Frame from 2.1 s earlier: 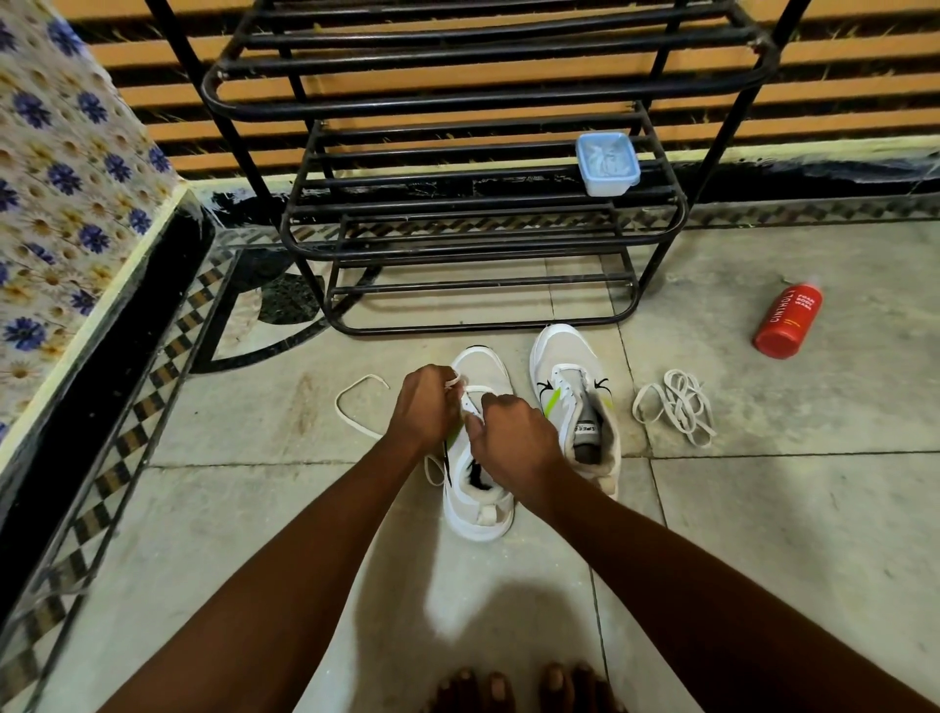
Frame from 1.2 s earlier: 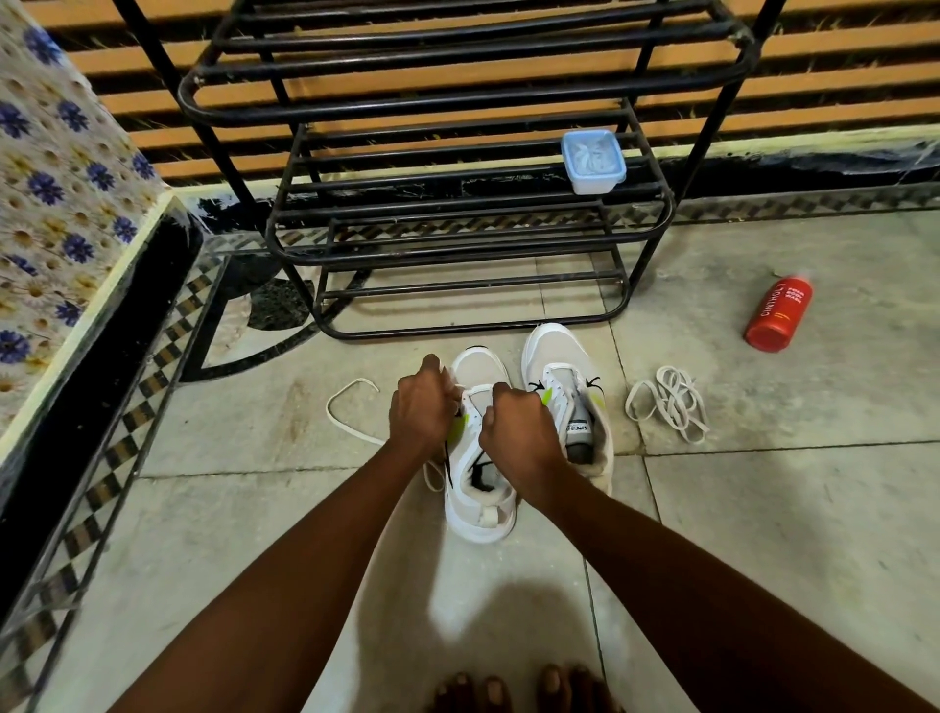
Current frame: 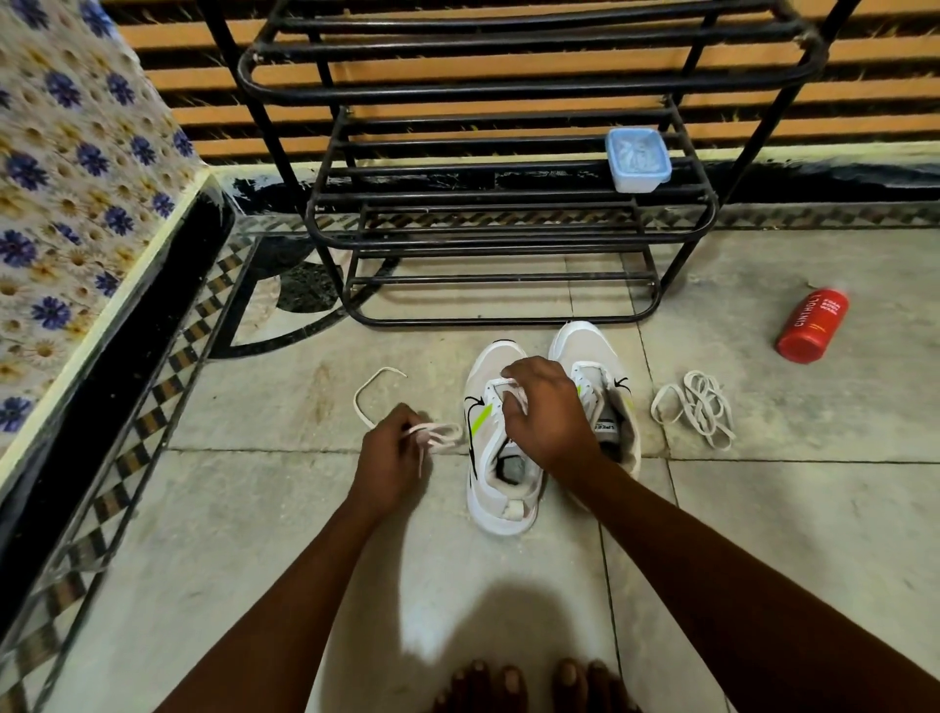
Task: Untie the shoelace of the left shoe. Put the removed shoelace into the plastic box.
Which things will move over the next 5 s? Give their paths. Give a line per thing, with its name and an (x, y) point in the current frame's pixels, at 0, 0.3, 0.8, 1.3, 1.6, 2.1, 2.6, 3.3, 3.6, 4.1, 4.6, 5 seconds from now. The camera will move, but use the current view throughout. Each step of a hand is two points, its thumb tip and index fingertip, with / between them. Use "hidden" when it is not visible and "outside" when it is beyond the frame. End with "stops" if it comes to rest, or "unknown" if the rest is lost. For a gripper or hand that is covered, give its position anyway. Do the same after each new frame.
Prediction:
white shoelace: (429, 434) (501, 345) (618, 298) (731, 398) (717, 401) (716, 397) (711, 403) stops
small white plastic box: (639, 172) (639, 172) (639, 172) (639, 172) (639, 172) (639, 172) (639, 172) (628, 172) (627, 198) (544, 307) (543, 348) (547, 355)
blue plastic lid: (639, 153) (639, 153) (639, 153) (639, 153) (639, 153) (639, 153) (639, 153) (628, 158) (628, 179) (545, 289) (543, 338) (548, 348)
left hand: (421, 431)/(419, 439) (499, 323)/(496, 325) (610, 282)/(617, 283) (714, 390)/(729, 391) (696, 405)/(697, 384) (720, 418)/(702, 406) (670, 315)/(679, 305) (614, 198)/(613, 160) (594, 232)/(610, 183) (510, 293)/(520, 277) (540, 318)/(556, 316) (539, 324)/(559, 325)
right hand: (513, 399)/(507, 378) (493, 398)/(493, 346) (673, 337)/(671, 330) (763, 384)/(759, 394) (743, 410)/(761, 413) (746, 432)/(738, 433) (729, 342)/(725, 324) (655, 170)/(647, 169) (662, 188)/(658, 193) (579, 309)/(583, 273) (558, 335)/(578, 320) (557, 349)/(585, 331)

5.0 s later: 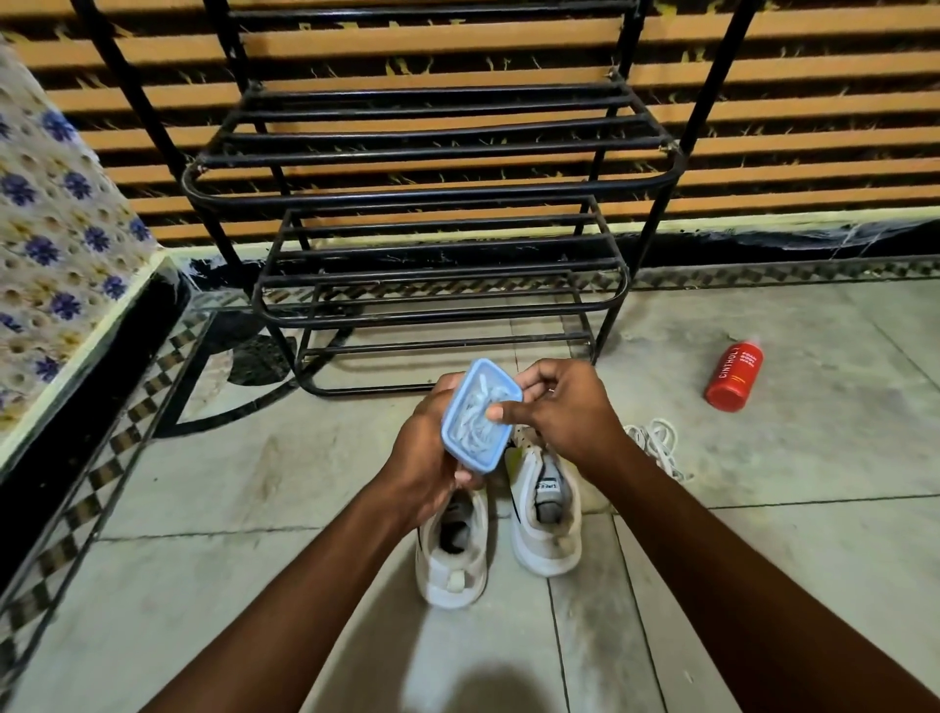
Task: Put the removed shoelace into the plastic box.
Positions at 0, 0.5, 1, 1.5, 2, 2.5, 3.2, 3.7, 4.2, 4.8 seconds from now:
small white plastic box: (480, 422) (478, 443) (464, 438) (361, 416) (286, 467) (294, 480) (331, 496) (306, 485) (330, 476) (494, 467)
blue plastic lid: (480, 415) (481, 436) (467, 429) (413, 455) (383, 516) (358, 570) (376, 545) stops
bundle of white shoelaces: (474, 419) (475, 441) (461, 437) (360, 410) (284, 461) (290, 475) (330, 471) (345, 439) (349, 447) (349, 447)
left hand: (468, 394)/(489, 393) (471, 404)/(504, 428) (452, 404)/(472, 419) (345, 407)/(367, 402) (264, 458)/(294, 456) (264, 475)/(298, 470) (301, 483)/(334, 483) (273, 481)/(297, 479) (295, 466)/(321, 467) (461, 432)/(494, 452)
right hand: (485, 417)/(512, 398) (483, 429)/(487, 381) (470, 422)/(476, 378) (446, 444)/(438, 431) (360, 538)/(329, 520) (362, 570)/(355, 555) (347, 466)/(339, 453) (368, 445)/(360, 422) (394, 461)/(379, 431) (522, 435)/(515, 425)

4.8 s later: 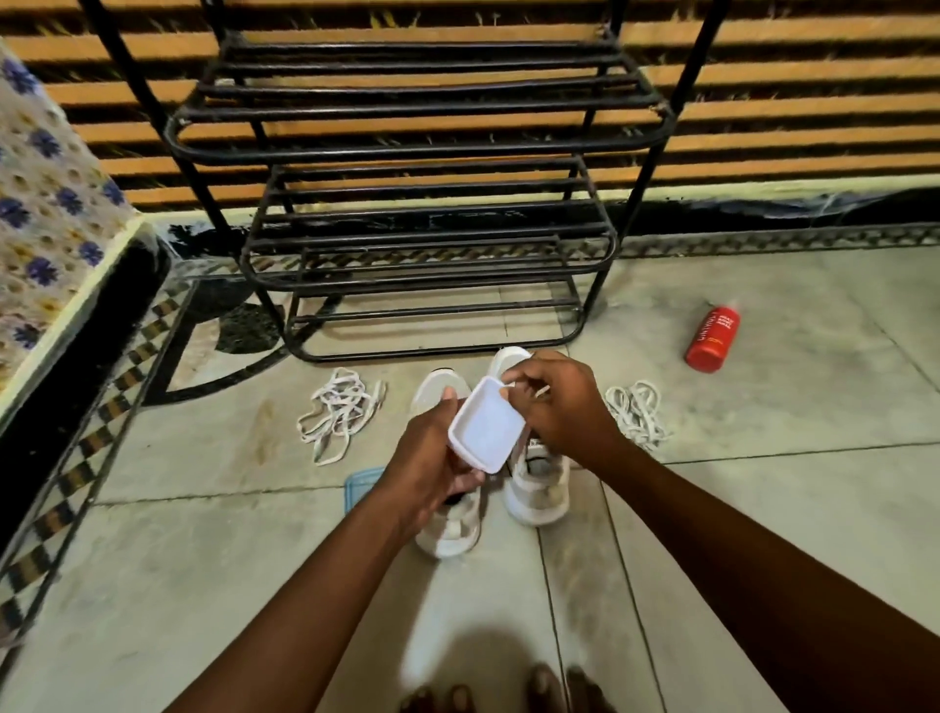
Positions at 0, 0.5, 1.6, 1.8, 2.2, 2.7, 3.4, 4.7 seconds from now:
white shoelace: (634, 413) (634, 413) (634, 413) (634, 413) (635, 423) (690, 439) (661, 493) (663, 493)
small white plastic box: (486, 425) (580, 435) (705, 507) stops
left hand: (455, 389)/(487, 409) (581, 471)/(549, 400) (638, 460)/(641, 431) (631, 439)/(622, 394) (642, 442)/(637, 426) (700, 456)/(707, 447) (644, 488)/(661, 493) (637, 532)/(661, 507)
right hand: (514, 392)/(507, 382) (609, 423)/(598, 403) (691, 456)/(698, 444) (671, 458)/(669, 422) (650, 432)/(637, 429) (724, 436)/(724, 447) (699, 510)/(681, 497) (705, 545)/(702, 543)

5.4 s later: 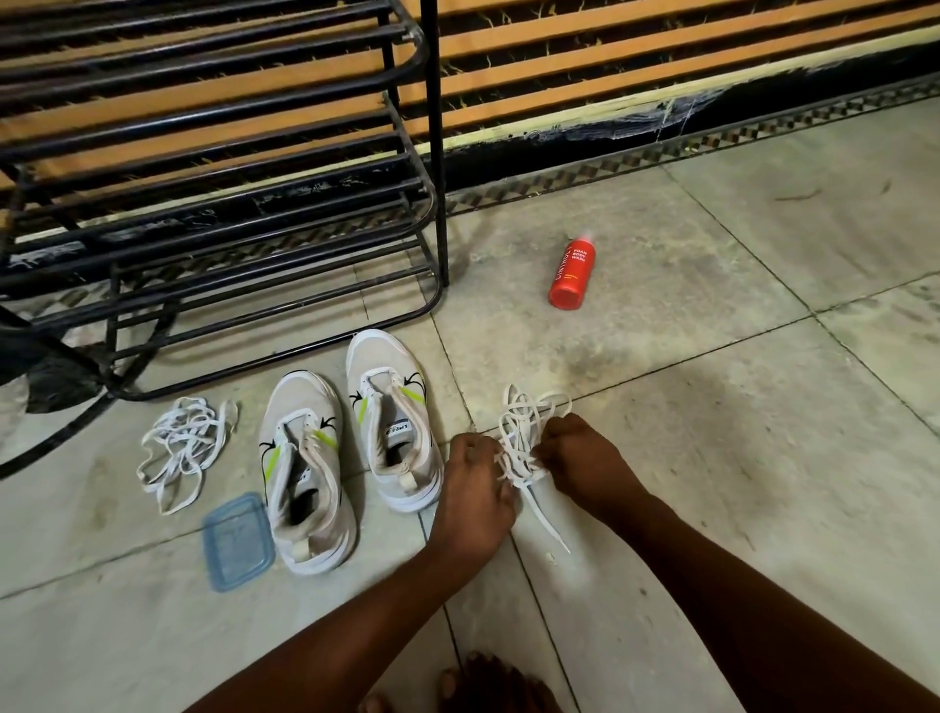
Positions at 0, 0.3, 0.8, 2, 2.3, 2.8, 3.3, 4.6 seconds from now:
white shoelace: (523, 441) (522, 439) (539, 432) (524, 434) (519, 436) (535, 430) (538, 432) (524, 430)
left hand: (503, 485)/(502, 451) (494, 479)/(500, 458) (512, 461)/(528, 452) (493, 471)/(480, 473) (492, 483)/(490, 485) (510, 459)/(522, 453) (531, 458)/(527, 464) (506, 456)/(515, 458)
right hand: (550, 461)/(541, 468) (559, 468)/(542, 469) (588, 468)/(591, 473) (559, 473)/(545, 469) (560, 479)/(548, 476) (562, 444)/(570, 434) (612, 480)/(589, 454) (540, 472)/(537, 467)

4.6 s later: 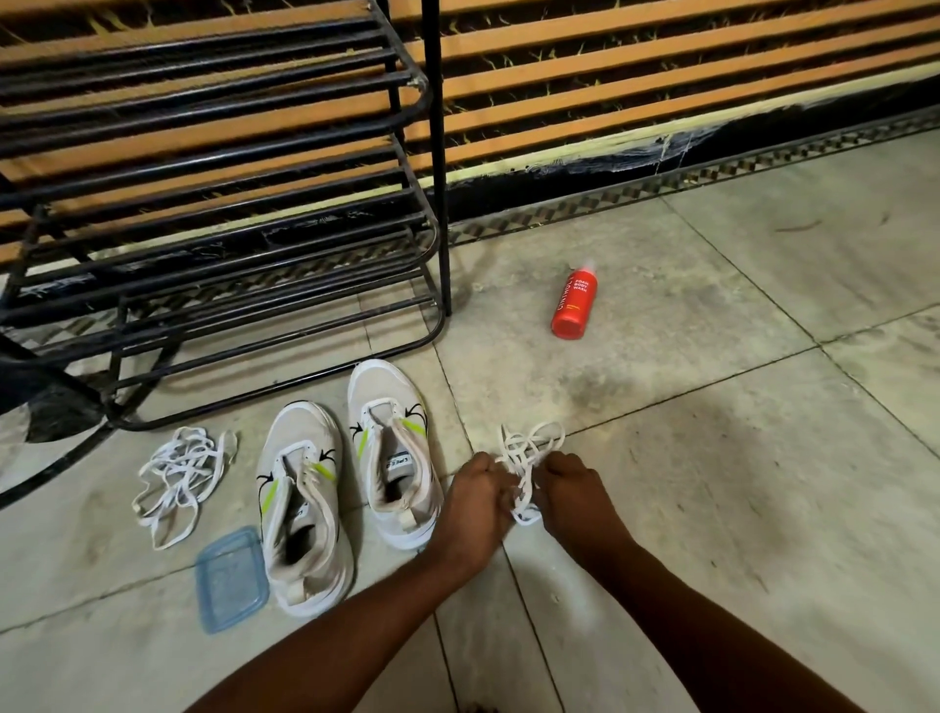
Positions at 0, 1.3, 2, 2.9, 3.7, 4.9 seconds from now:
white shoelace: (526, 465) (510, 447) (516, 445) (513, 470) stops
left hand: (508, 491)/(517, 493) (479, 501)/(504, 485) (478, 502)/(502, 490) (481, 498)/(496, 469) (485, 497)/(497, 490) (496, 484)/(509, 476)
right hand: (543, 507)/(540, 502) (536, 478)/(530, 465) (492, 428)/(522, 404) (543, 475)/(519, 464) (546, 481)/(528, 475) (553, 483)/(532, 485)

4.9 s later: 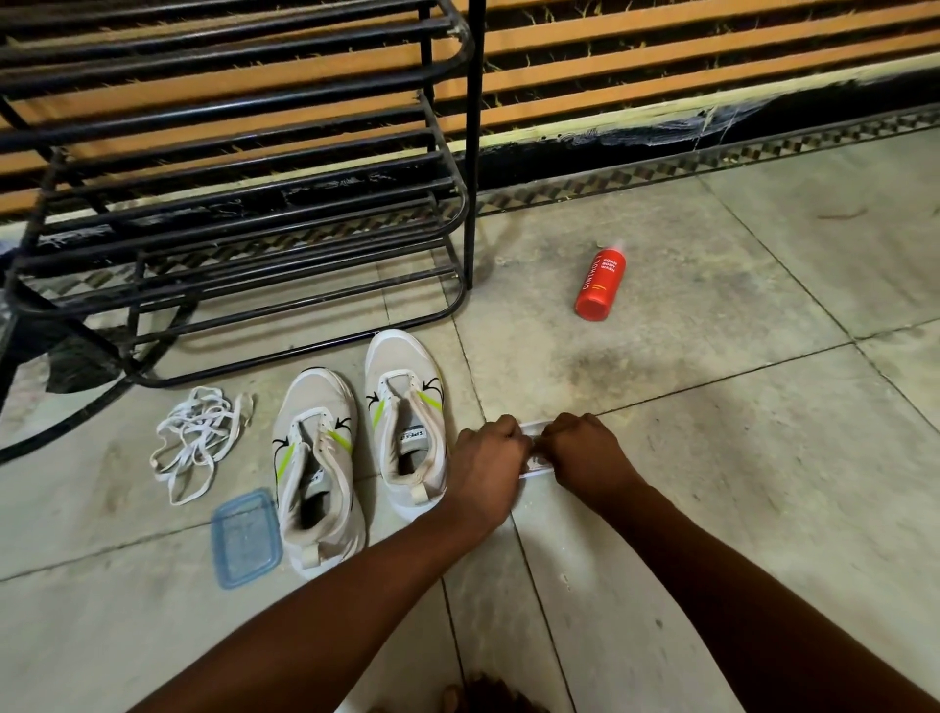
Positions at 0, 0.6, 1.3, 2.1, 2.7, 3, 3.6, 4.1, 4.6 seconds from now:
white shoelace: (533, 453) (536, 448) (542, 448) (536, 451) (534, 449) (537, 446) (537, 448) (537, 446) (508, 451)
left hand: (511, 464)/(524, 456) (514, 452)/(517, 449) (507, 457)/(520, 459) (509, 463)/(519, 442) (513, 460)/(517, 459) (517, 473)/(519, 467) (507, 477)/(516, 464) (505, 451)/(513, 446) (474, 412)/(476, 398)
right hand: (568, 465)/(546, 467) (580, 472)/(556, 476) (588, 462)/(563, 454) (557, 444)/(552, 440) (570, 473)/(559, 468) (568, 454)/(559, 459) (579, 471)/(562, 467) (572, 457)/(560, 456) (521, 398)/(514, 388)

